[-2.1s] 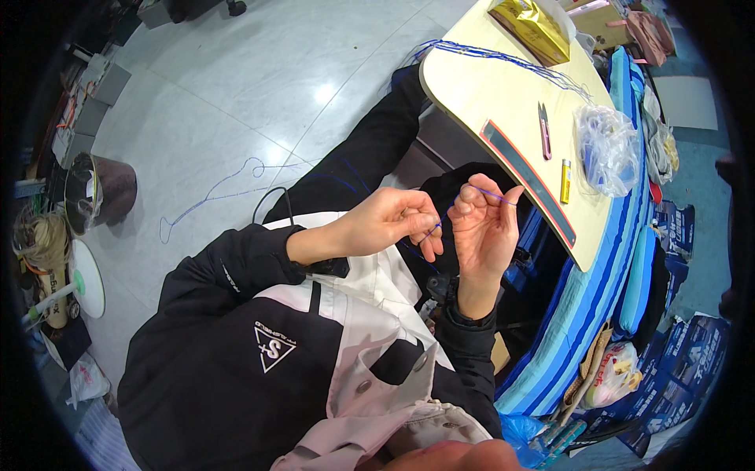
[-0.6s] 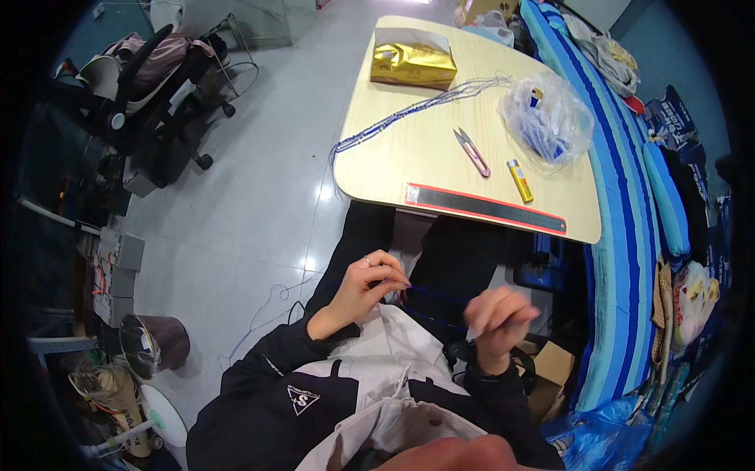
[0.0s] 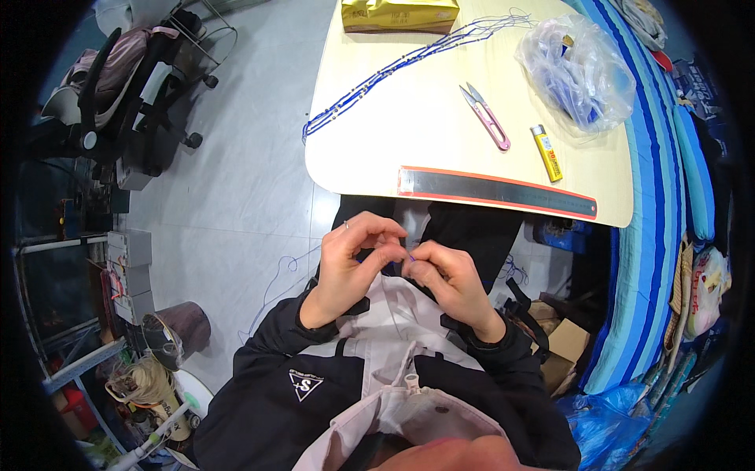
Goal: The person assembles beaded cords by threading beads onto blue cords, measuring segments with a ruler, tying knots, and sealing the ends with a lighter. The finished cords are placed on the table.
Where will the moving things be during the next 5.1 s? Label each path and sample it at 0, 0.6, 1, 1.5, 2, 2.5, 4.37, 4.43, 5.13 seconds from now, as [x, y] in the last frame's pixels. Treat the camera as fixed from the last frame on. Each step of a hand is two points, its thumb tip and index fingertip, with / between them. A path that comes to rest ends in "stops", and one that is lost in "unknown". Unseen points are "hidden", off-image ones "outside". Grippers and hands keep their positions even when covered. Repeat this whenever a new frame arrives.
pink thread snips: [486, 118] [486, 118] [484, 117] [467, 195] [413, 278] [410, 278] [487, 126] stops
yellow lighter: [546, 153] [546, 153] [546, 153] [546, 153] [546, 153] [546, 153] [557, 131] [559, 132] [464, 298]
blue beaded cord: [409, 256] [418, 249] [412, 262] [394, 259] [393, 264] [395, 267] [411, 299] [411, 301] [398, 308]
left hand: [394, 246]/[399, 235] [410, 247]/[407, 247] [404, 261]/[404, 257] [384, 254]/[390, 255] [389, 259]/[387, 263] [391, 261]/[388, 263] [383, 290]/[400, 295] [383, 294]/[401, 298] [394, 308]/[394, 290]
right hand: [411, 267]/[407, 257] [435, 238]/[426, 249] [489, 150]/[501, 126] [477, 208]/[460, 201] [426, 279]/[416, 292] [430, 277]/[420, 293] [548, 134]/[563, 133] [552, 134]/[565, 135] [413, 307]/[417, 292]

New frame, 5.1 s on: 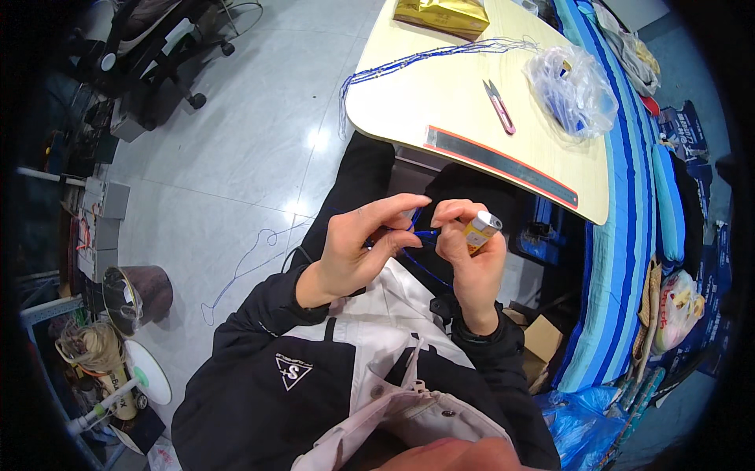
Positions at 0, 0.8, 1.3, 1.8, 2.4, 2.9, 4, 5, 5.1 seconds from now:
yellow lighter: [480, 232] [436, 228] [435, 246] [427, 247] [441, 264] [455, 230] [458, 235] [541, 139] [541, 139]
blue beaded cord: [422, 233] [410, 225] [409, 240] [412, 245] [413, 246] [411, 236] [412, 248] [399, 191] [397, 190]
left hand: [415, 237]/[423, 211] [400, 222]/[403, 218] [398, 230]/[400, 229] [403, 236]/[405, 233] [402, 233]/[406, 233] [394, 255]/[404, 254] [393, 266]/[401, 267] [380, 191]/[385, 189] [381, 183]/[385, 184]
right hand: [437, 232]/[442, 219] [465, 216]/[422, 227] [450, 227]/[422, 261] [445, 229]/[412, 256] [402, 256]/[422, 242] [471, 231]/[433, 229] [453, 246]/[424, 243] [495, 168]/[493, 164] [421, 209]/[414, 213]

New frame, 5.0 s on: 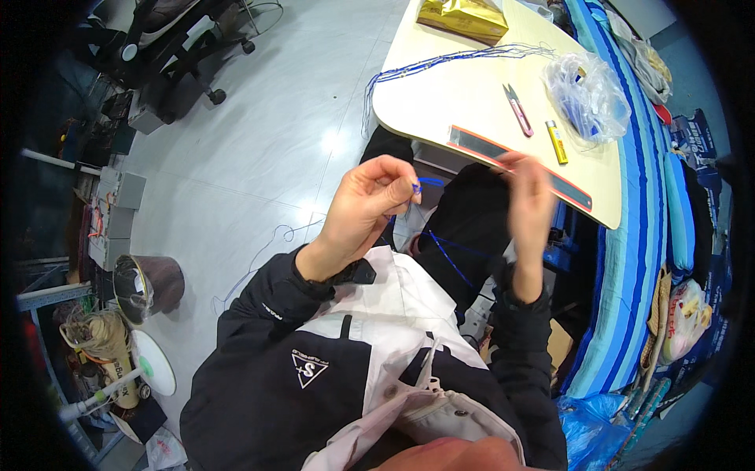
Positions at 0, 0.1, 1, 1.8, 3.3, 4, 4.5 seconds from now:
blue beaded cord: [425, 184] [421, 181] [425, 159] [431, 168] [464, 66] [456, 68] [453, 62]
blue beaded cord: hidden hidden [448, 240] [448, 240] [448, 240] [448, 240] [502, 117]
left hand: [407, 183]/[411, 181] [408, 175]/[412, 176] [415, 161]/[410, 155] [395, 168]/[394, 167] [361, 78]/[360, 85] [354, 87]/[346, 80] [523, 137]/[515, 112]
right hand: [514, 167]/[512, 164] [444, 203]/[437, 208] [430, 169]/[427, 161] [468, 179]/[463, 181] [591, 35]/[580, 27] [588, 31]/[583, 34] [536, 102]/[517, 132]

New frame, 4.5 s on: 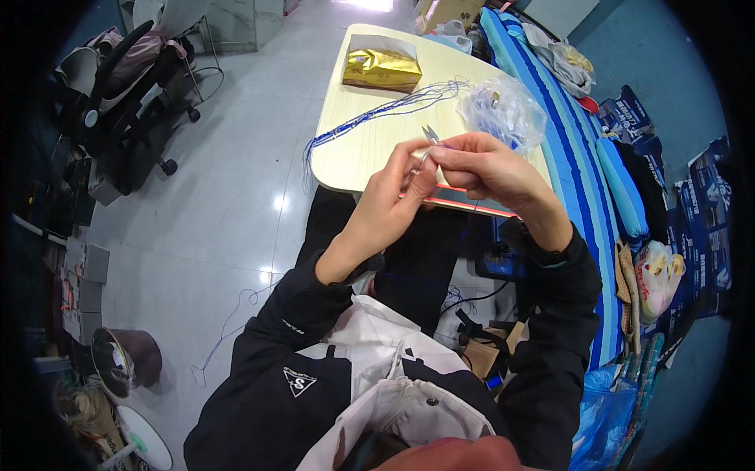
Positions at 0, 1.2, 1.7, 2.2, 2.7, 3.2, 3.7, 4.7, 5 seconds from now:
blue beaded cord: [427, 155] [352, 237] [347, 247] [344, 249] [345, 246] [366, 250] [426, 247] [330, 192] [339, 188]
left hand: [433, 174]/[427, 153] [162, 220]/[168, 222] [162, 225]/[167, 228] [157, 231]/[162, 236] unknown
right hand: [441, 142]/[431, 170] [493, 220]/[482, 253] [493, 230]/[482, 260] [482, 247]/[476, 257] [478, 254]/[470, 255] [459, 259]/[457, 258] [457, 248]/[457, 252] [608, 239]/[602, 245] [650, 239]/[646, 237]

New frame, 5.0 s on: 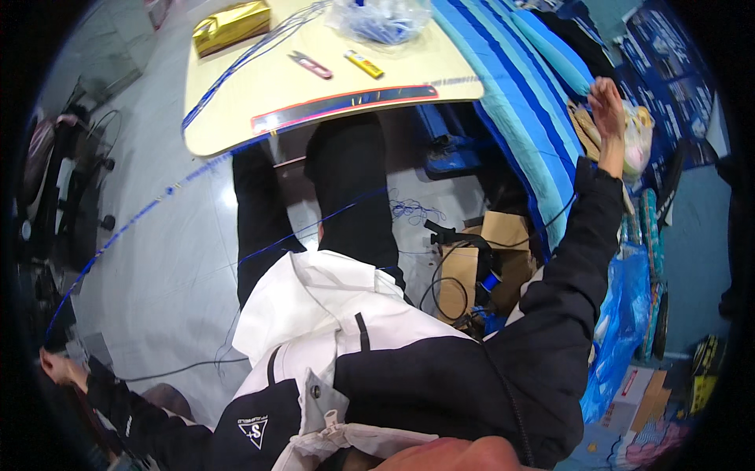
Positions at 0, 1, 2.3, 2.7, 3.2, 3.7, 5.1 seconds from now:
blue beaded cord: [230, 153] [114, 228] [96, 245] [187, 117] [285, 172] [308, 137] [310, 120]
left hand: [42, 349]/[41, 348] [33, 293]/[31, 290] [69, 246]/[71, 248] [208, 160]/[214, 160] [286, 131]/[295, 138] [255, 159]/[263, 167] [249, 131]/[245, 133]
right hand: [601, 84]/[595, 83] [246, 169]/[269, 185] [110, 230]/[124, 241] [147, 27]/[159, 32] outside [397, 85]/[397, 92] [387, 105]/[397, 103]

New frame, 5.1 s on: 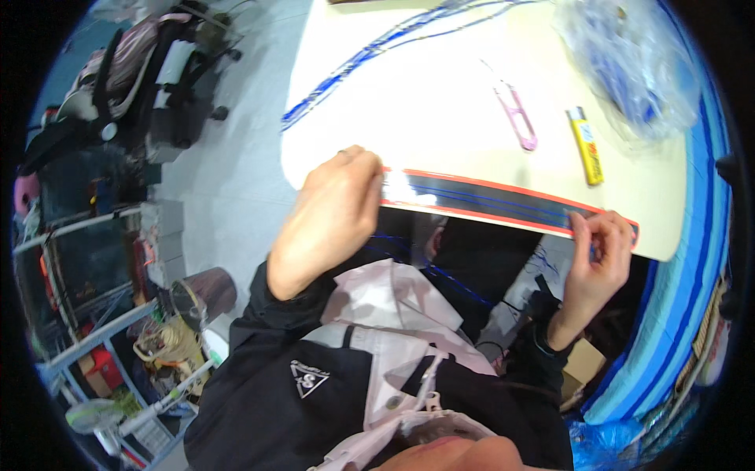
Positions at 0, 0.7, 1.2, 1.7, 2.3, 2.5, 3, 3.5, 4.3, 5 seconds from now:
blue beaded cord: [472, 198] [482, 202] [477, 200] [476, 196] [468, 196] [470, 197] [476, 198] [478, 198] [493, 201] [428, 288]
left hand: [377, 178]/[371, 178] [366, 178]/[360, 180] [374, 177]/[368, 179] [378, 176]/[371, 178] [374, 179]/[371, 182] [375, 179]/[373, 179] [375, 179]/[373, 179] [374, 179]/[372, 179] [368, 179]/[366, 181] [408, 292]/[412, 291]
right hand: [578, 219]/[589, 229] [604, 282]/[583, 266] [403, 273]/[413, 236] [361, 290]/[356, 283] [562, 242]/[576, 232] [558, 238]/[572, 232] [574, 224]/[582, 220] [578, 228]/[583, 217] [578, 240]/[589, 228] [439, 283]/[438, 291]

